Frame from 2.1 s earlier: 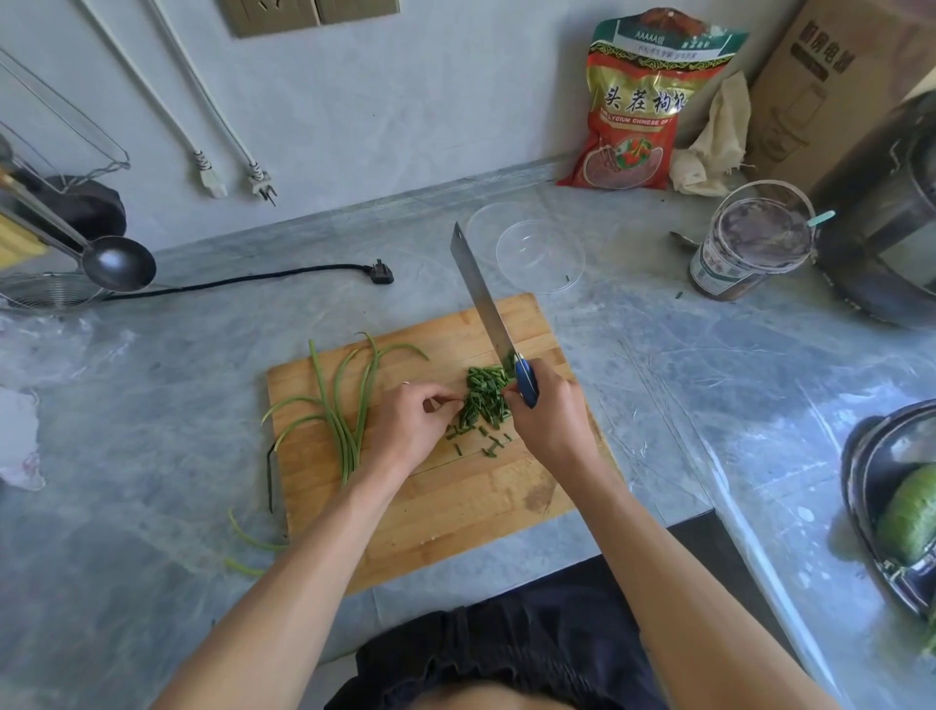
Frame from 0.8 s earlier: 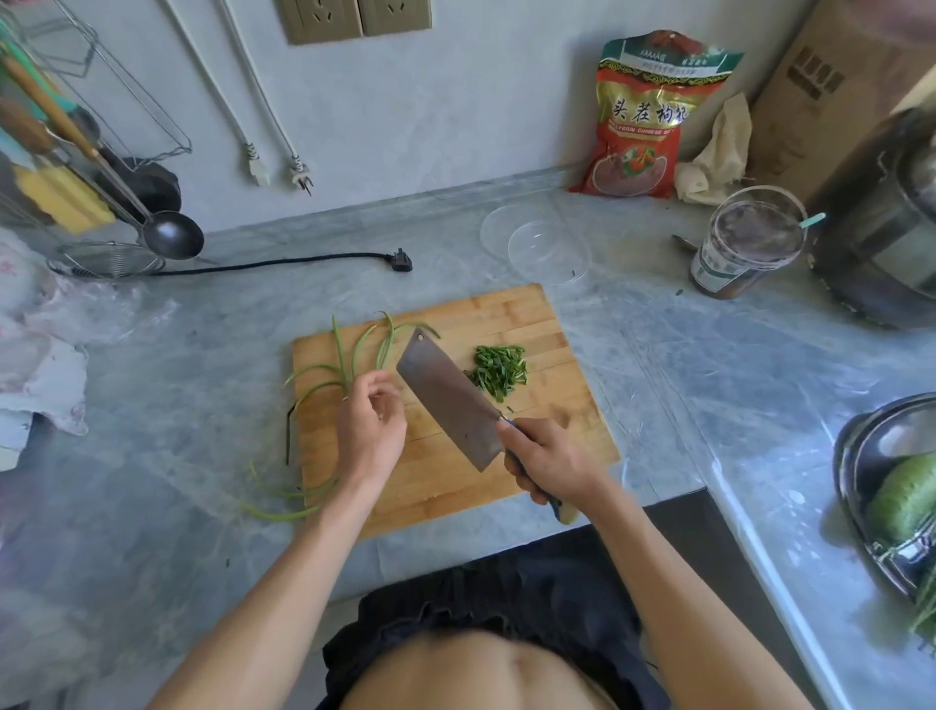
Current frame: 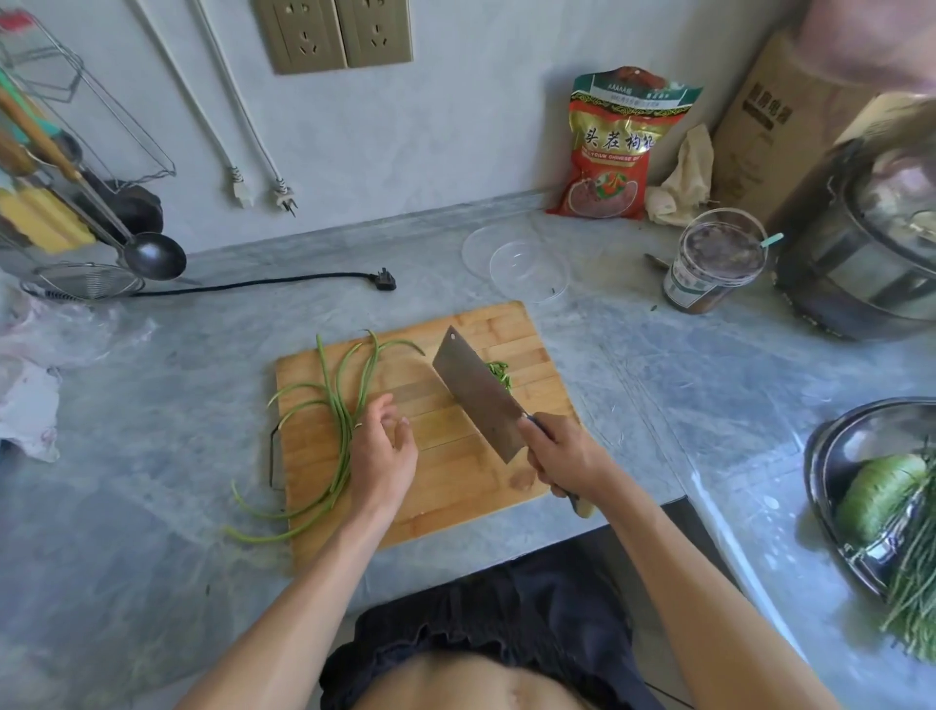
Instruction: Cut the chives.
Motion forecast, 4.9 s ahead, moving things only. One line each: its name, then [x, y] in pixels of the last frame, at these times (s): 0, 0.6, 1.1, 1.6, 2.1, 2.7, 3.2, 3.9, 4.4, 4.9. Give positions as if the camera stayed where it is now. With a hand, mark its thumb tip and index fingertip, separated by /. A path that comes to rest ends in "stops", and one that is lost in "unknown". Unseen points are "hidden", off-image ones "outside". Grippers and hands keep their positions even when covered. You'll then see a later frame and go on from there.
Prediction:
cleaver with blue handle: [494, 410] [531, 374] [530, 376] [539, 370] [483, 406] [473, 407] [556, 366] [505, 407] [501, 386] [513, 396]
left hand: [400, 420]/[393, 399] [437, 379]/[431, 366] [484, 355]/[481, 341] [513, 352]/[524, 356] [410, 374]/[425, 373] [419, 409]/[428, 410] [444, 408]/[425, 399] [424, 440]/[414, 420] [426, 412]/[421, 392] [451, 396]/[483, 382]
right hand: [521, 418]/[531, 450] [549, 393]/[558, 431] [543, 406]/[554, 439] [550, 406]/[564, 439] [509, 415]/[522, 452] [499, 415]/[510, 453] [564, 395]/[572, 432] [521, 424]/[528, 454] [524, 416]/[542, 440] [532, 426]/[551, 416]

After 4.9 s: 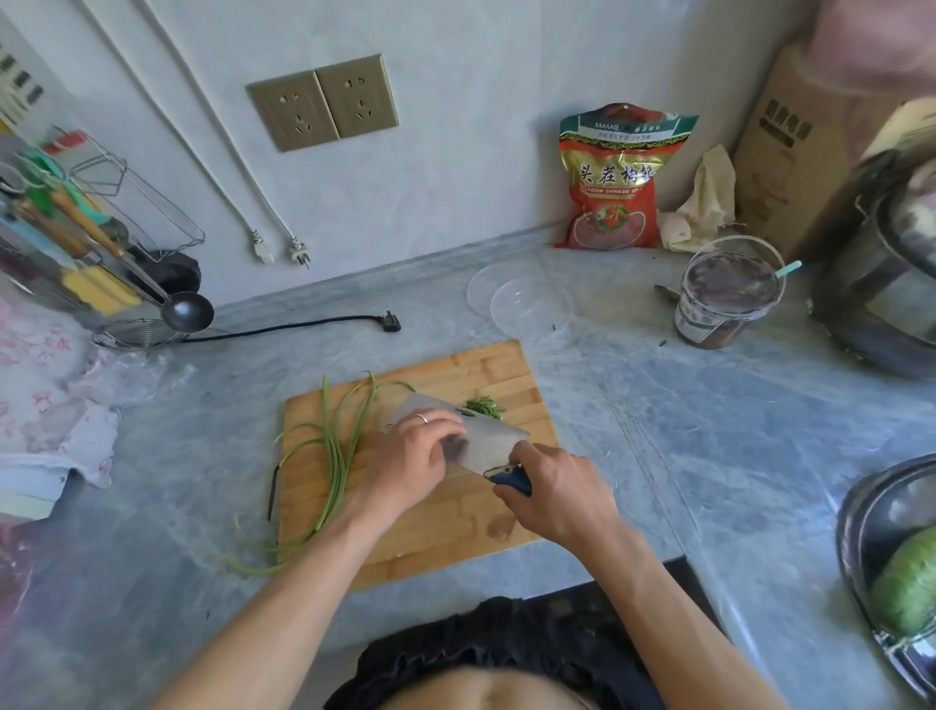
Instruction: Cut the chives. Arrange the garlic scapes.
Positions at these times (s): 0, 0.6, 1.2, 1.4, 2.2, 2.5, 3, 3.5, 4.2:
cleaver with blue handle: [480, 444] [481, 454] [507, 397] [519, 395] [535, 399] [541, 395] [532, 385] [544, 391] [542, 389]
pile of chopped chives: [483, 407] [483, 407] [483, 407] [480, 439] [478, 408] [479, 409] [478, 405] [478, 427] [478, 427]
left hand: [423, 441]/[458, 427] [435, 424]/[471, 409] [438, 457]/[478, 412] [443, 458]/[481, 410] [491, 461]/[504, 428] [488, 462]/[497, 450] [497, 439]/[499, 435] [460, 441]/[458, 422] [435, 448]/[439, 433]
right hand: [496, 476]/[520, 465] [495, 487]/[516, 478] [532, 415]/[515, 441] [543, 413]/[524, 440] [552, 428]/[553, 460] [558, 427]/[559, 456] [548, 418]/[551, 446] [543, 435]/[564, 438] [518, 436]/[523, 431]

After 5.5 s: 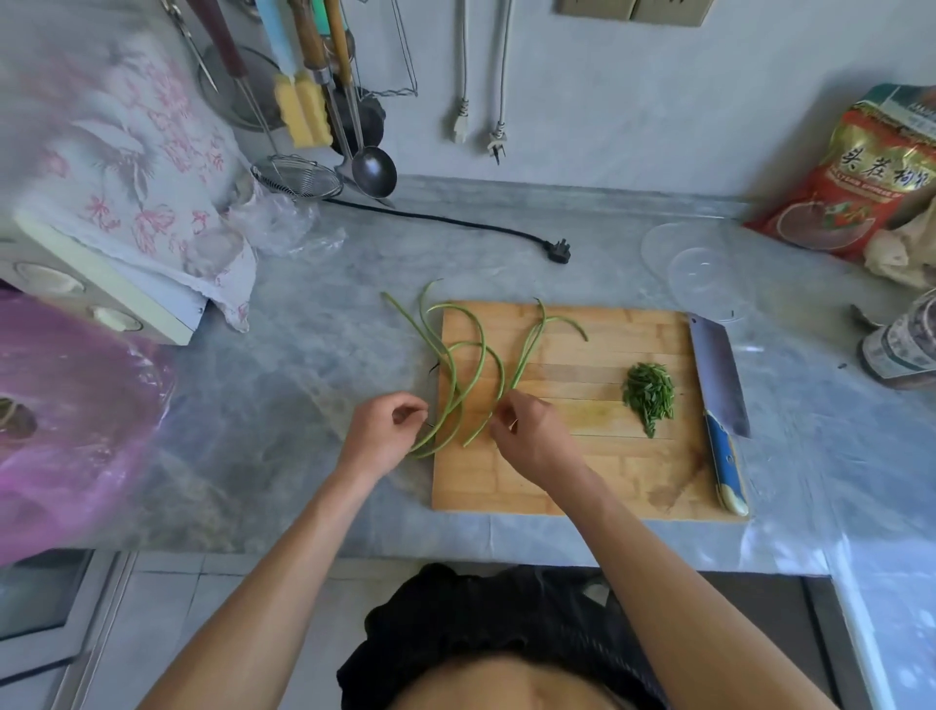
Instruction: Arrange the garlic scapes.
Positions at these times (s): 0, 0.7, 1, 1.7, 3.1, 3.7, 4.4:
bunch of long green garlic scapes: [450, 392] [426, 392] [426, 371] [434, 366] [355, 300] [419, 324] [461, 375]
left hand: [421, 415]/[429, 412] [401, 363]/[401, 363] [402, 347]/[396, 352] [395, 357]/[421, 359] [323, 299]/[332, 303] [410, 325]/[407, 338] [439, 381]/[434, 389]
right hand: [495, 419]/[499, 422] [442, 415]/[442, 403] [453, 395]/[449, 396] [463, 379]/[480, 387] [422, 321]/[433, 338] [449, 367]/[442, 377] [551, 367]/[544, 373]

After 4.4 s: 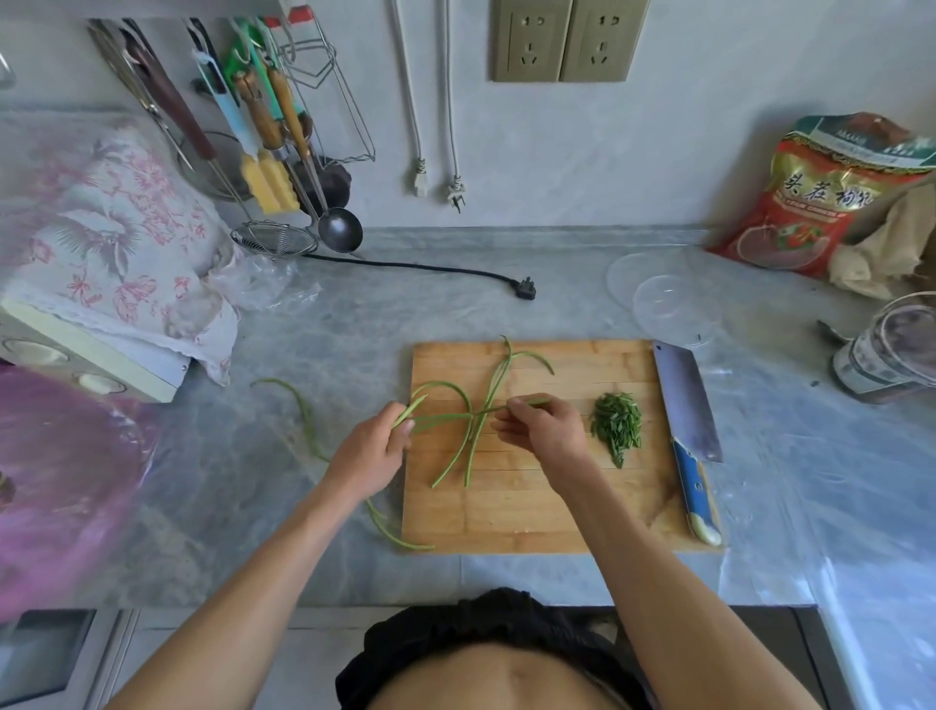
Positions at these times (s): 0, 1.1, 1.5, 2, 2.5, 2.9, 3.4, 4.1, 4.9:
bunch of long green garlic scapes: [431, 414] [434, 418] [406, 423] [419, 425] [389, 451] [395, 446] [465, 426] [442, 416] [399, 371]
left hand: [407, 422]/[403, 430] [418, 386]/[420, 365] [403, 371]/[408, 384] [407, 397]/[405, 381] [375, 482]/[348, 512] [371, 434]/[366, 419] [454, 425]/[458, 419] [428, 418]/[438, 406] [387, 371]/[388, 377]
right hand: [513, 403]/[507, 409] [488, 413]/[483, 410] [471, 413]/[468, 410] [484, 421]/[481, 417] [483, 443]/[481, 439] [484, 443]/[481, 439] [483, 439]/[482, 433] [458, 422]/[457, 415] [476, 373]/[471, 365]

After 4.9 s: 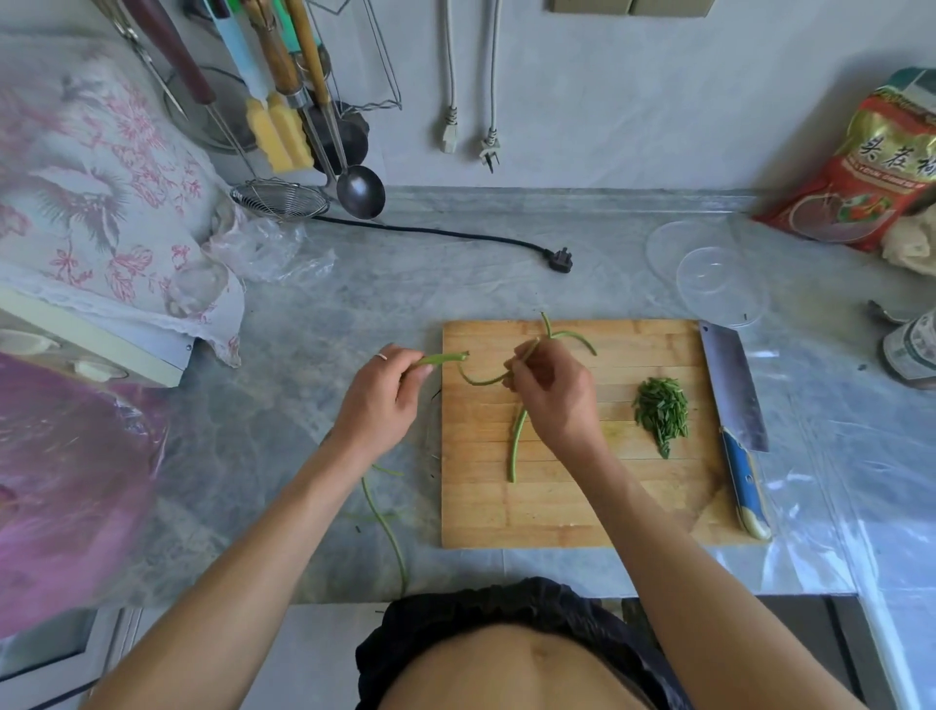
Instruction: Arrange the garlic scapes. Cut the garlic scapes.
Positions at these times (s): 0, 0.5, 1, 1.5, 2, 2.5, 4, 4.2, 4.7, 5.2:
bunch of long green garlic scapes: [436, 360] [501, 386] [479, 394] [499, 405] [496, 409] [463, 391] [468, 403] [465, 408] [517, 407] [464, 415]
left hand: [424, 362]/[423, 366] [487, 386]/[486, 385] [472, 397]/[462, 393] [482, 405]/[480, 396] [472, 415]/[485, 398] [452, 398]/[447, 391] [525, 429]/[507, 384] [512, 423]/[508, 385] [498, 415]/[510, 397] [537, 424]/[552, 386]
right hand: [523, 365]/[518, 356] [514, 397]/[507, 386] [519, 451]/[541, 447] [559, 408]/[547, 417] [557, 408]/[536, 393] [525, 409]/[516, 409] [570, 427]/[565, 390] [534, 434]/[555, 368] [549, 413]/[532, 394] [672, 432]/[685, 413]

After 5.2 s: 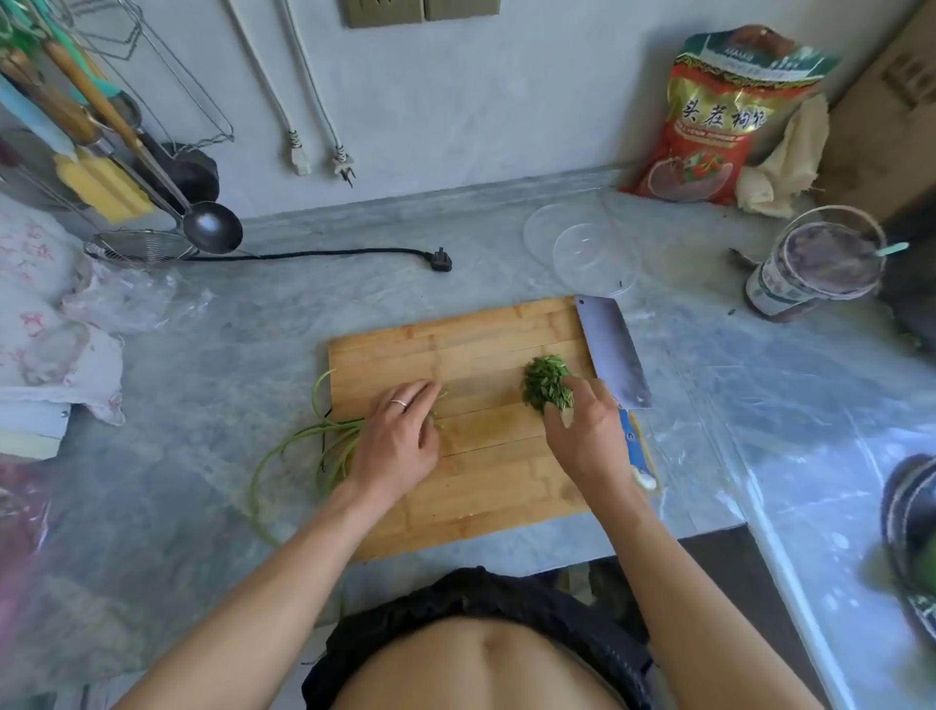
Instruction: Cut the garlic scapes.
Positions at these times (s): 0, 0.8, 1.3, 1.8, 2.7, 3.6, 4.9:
cleaver with blue handle: [617, 373] [607, 354] [471, 381] [439, 403] [464, 381] [456, 381] [451, 373]
bunch of long green garlic scapes: [348, 427] [355, 436] [404, 415] [404, 415] [358, 418] [390, 418] [388, 416]
left hand: [426, 423]/[434, 384] [436, 415]/[444, 392] [396, 437]/[406, 421] [399, 429]/[408, 416] [417, 424]/[418, 404] [403, 430]/[402, 424] [392, 436]/[393, 421]
right hand: [553, 407]/[564, 387] [606, 400]/[615, 405] [488, 429]/[492, 443] [458, 446]/[465, 461] [483, 422]/[490, 435] [476, 422]/[476, 405] [465, 422]/[469, 403]

